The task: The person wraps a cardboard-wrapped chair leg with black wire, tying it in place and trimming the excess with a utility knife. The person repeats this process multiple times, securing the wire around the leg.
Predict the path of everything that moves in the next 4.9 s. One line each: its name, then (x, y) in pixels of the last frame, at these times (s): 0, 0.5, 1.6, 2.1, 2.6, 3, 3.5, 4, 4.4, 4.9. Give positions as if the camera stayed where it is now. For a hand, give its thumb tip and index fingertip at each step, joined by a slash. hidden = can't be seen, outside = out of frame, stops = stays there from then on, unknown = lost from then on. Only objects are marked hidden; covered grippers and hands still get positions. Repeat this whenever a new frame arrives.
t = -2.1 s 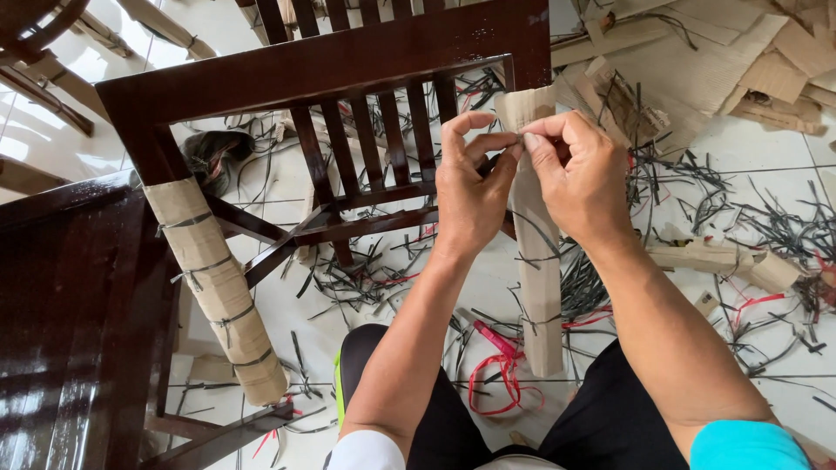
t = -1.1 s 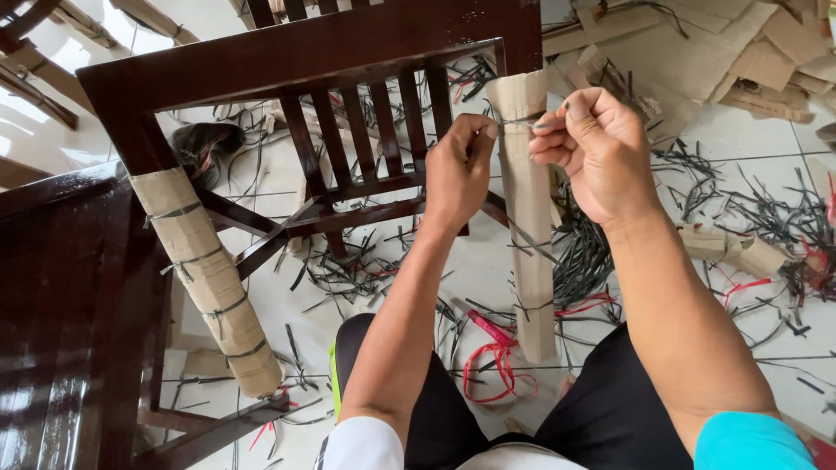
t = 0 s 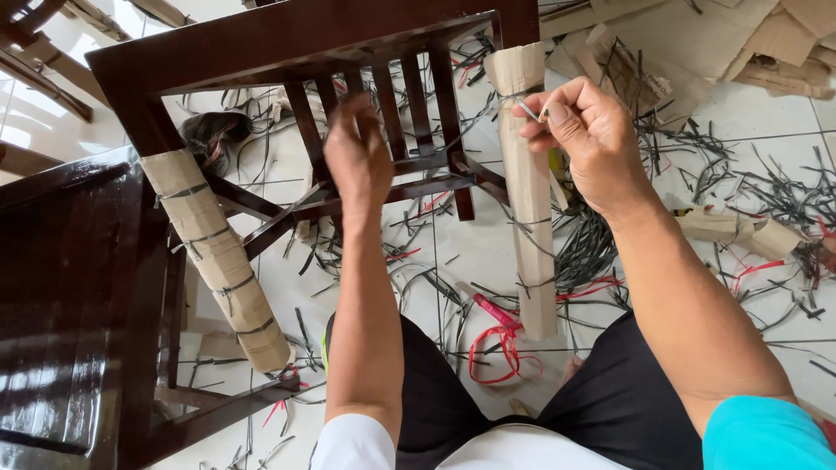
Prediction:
pink utility knife: (489, 307) (489, 307) (489, 307) (489, 307) (489, 307) (490, 303) (491, 300) (487, 325) (536, 378) (573, 183)
black wire strand: (517, 95) (518, 95) (508, 115) (500, 130) (490, 154) hidden hidden hidden (481, 127) (503, 100)
left hand: (367, 110)/(368, 97) (490, 110)/(492, 121) (498, 121)/(489, 148) (503, 138)/(477, 160) (490, 134)/(489, 153) (462, 177)/(455, 164) (456, 207)/(449, 205) (473, 162)/(469, 183) (466, 146)/(474, 158) (472, 145)/(474, 163)
right hand: (548, 101)/(539, 113) (573, 94)/(568, 103) (512, 146)/(513, 154) (512, 157)/(508, 170) (503, 170)/(499, 176) (473, 273)/(476, 260) (500, 315)/(505, 305) (501, 346)/(501, 334) (568, 390)/(547, 384) (584, 214)/(565, 208)

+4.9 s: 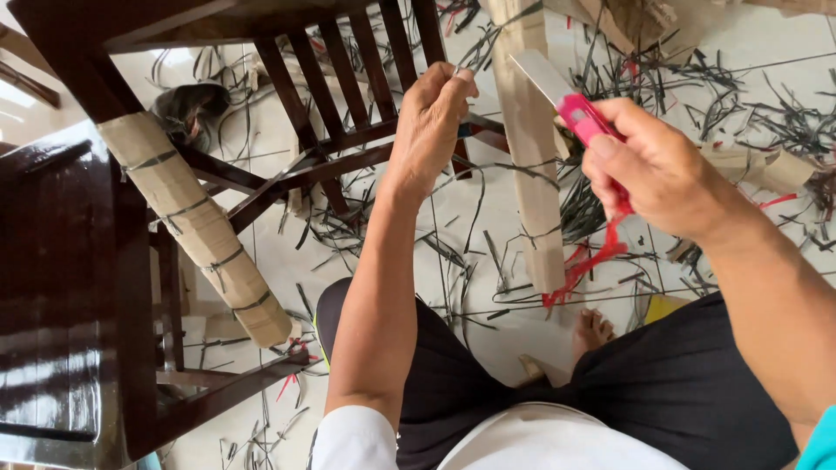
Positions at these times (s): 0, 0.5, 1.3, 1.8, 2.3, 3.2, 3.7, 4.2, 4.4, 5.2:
pink utility knife: (580, 117) (533, 74) (572, 64) (624, 45) (630, 46) (616, 49) (619, 52) (571, 54) (576, 57) (677, 15)
black wire strand: (496, 29) (498, 29) (510, 19) stops
black wire strand: hidden hidden (518, 102) (533, 111) (519, 118) (537, 105) (555, 90) (565, 83) (569, 81) (588, 69)
left hand: (466, 77)/(469, 100) (456, 55)/(455, 92) (508, 105)/(522, 125) (503, 139)/(499, 147) (490, 152)/(484, 154) (512, 110)/(515, 127) (495, 105)/(502, 114) (501, 112)/(497, 127) (501, 112)/(497, 129) (484, 121)/(487, 126)
right hand: (596, 147)/(573, 144) (538, 104)/(536, 52) (521, 86)/(514, 89) (567, 77)/(564, 93) (572, 80)/(571, 95) (568, 84)/(565, 97) (571, 80)/(574, 100) (529, 88)/(530, 96) (538, 84)/(533, 91) (621, 36)/(606, 71)

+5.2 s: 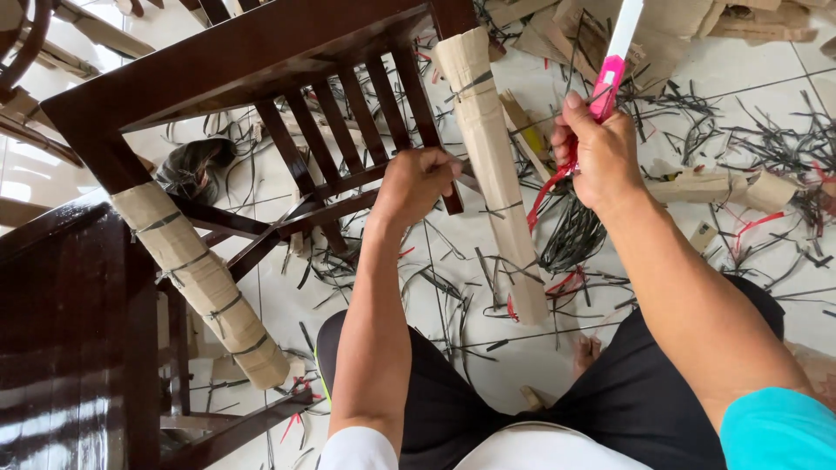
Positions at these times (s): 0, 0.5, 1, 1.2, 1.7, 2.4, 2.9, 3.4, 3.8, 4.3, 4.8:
pink utility knife: (609, 77) (601, 85) (610, 83) (608, 83) (630, 74) (588, 94) (529, 119) (549, 94) (565, 100) (566, 108) (569, 107)
black wire strand: (542, 121) (533, 129) (532, 124) (530, 126) (530, 123) (522, 140) (482, 151) (483, 145) (481, 156) stops
left hand: (453, 171)/(458, 175) (402, 168)/(412, 169) (436, 167)/(438, 170) (448, 169)/(449, 167) (416, 179)/(415, 181) (449, 181)/(451, 179) (457, 151)/(461, 156) (452, 147)/(465, 150) (501, 177)/(496, 176) (506, 189)/(513, 174) (512, 187)/(508, 184)
right hand: (568, 92)/(559, 122) (562, 98)/(553, 128) (566, 96)/(556, 124) (565, 97)/(555, 124) (584, 87)/(573, 115) (531, 123)/(540, 139) (490, 145)/(495, 150) (512, 124)/(508, 127) (535, 120)/(529, 124) (547, 122)/(535, 126) (549, 122)/(537, 128)

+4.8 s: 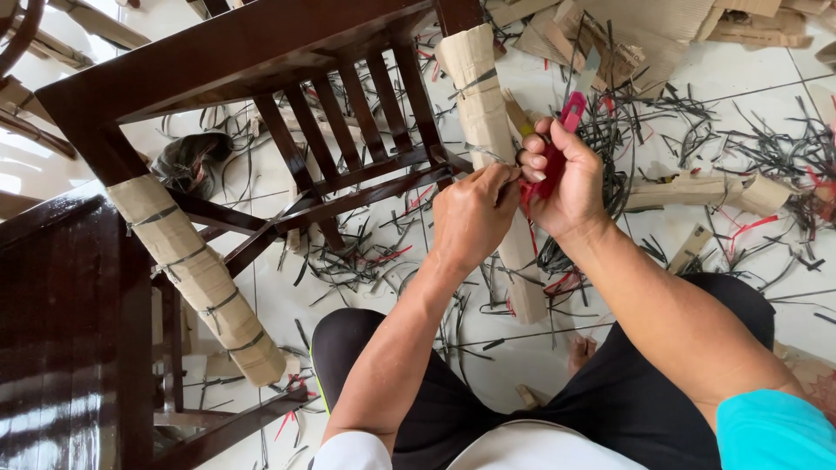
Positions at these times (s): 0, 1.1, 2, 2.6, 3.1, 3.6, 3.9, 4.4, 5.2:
pink utility knife: (573, 107) (551, 121) (565, 118) (518, 145) (515, 131) (497, 152) (498, 149) (498, 148) (502, 141)
left hand: (515, 186)/(511, 183) (442, 151)/(467, 172) (453, 187)/(452, 200) (473, 174)/(487, 153) (483, 166)/(491, 179) (482, 170)/(485, 191) (474, 168)/(481, 187) (472, 162)/(478, 172) (473, 175)/(477, 174)
right hand: (553, 122)/(541, 127) (511, 150)/(516, 166) (525, 142)/(525, 167) (493, 168)/(499, 182) (492, 153)/(486, 157) (485, 177)/(497, 184) (486, 170)/(495, 180) (482, 166)/(491, 176) (490, 164)/(489, 172)

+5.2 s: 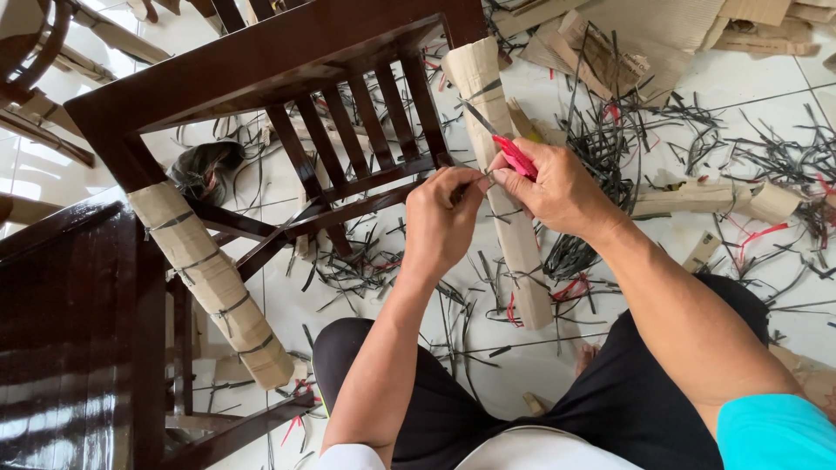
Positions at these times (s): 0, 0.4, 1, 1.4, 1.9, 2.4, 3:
pink utility knife: (508, 149) (521, 139) (555, 109) (566, 99) (614, 78) (557, 106) (523, 134)
left hand: (480, 182)/(484, 181) (482, 174)/(485, 179) (460, 187)/(461, 189) (451, 182)/(448, 189) (468, 193)/(468, 197) (480, 195)/(486, 189) (505, 204)/(515, 193)
right hand: (496, 171)/(495, 178) (493, 166)/(492, 174) (523, 130)/(530, 151) (531, 125)/(532, 145) (569, 104)/(570, 121) (517, 132)/(525, 152) (492, 158)/(501, 181)

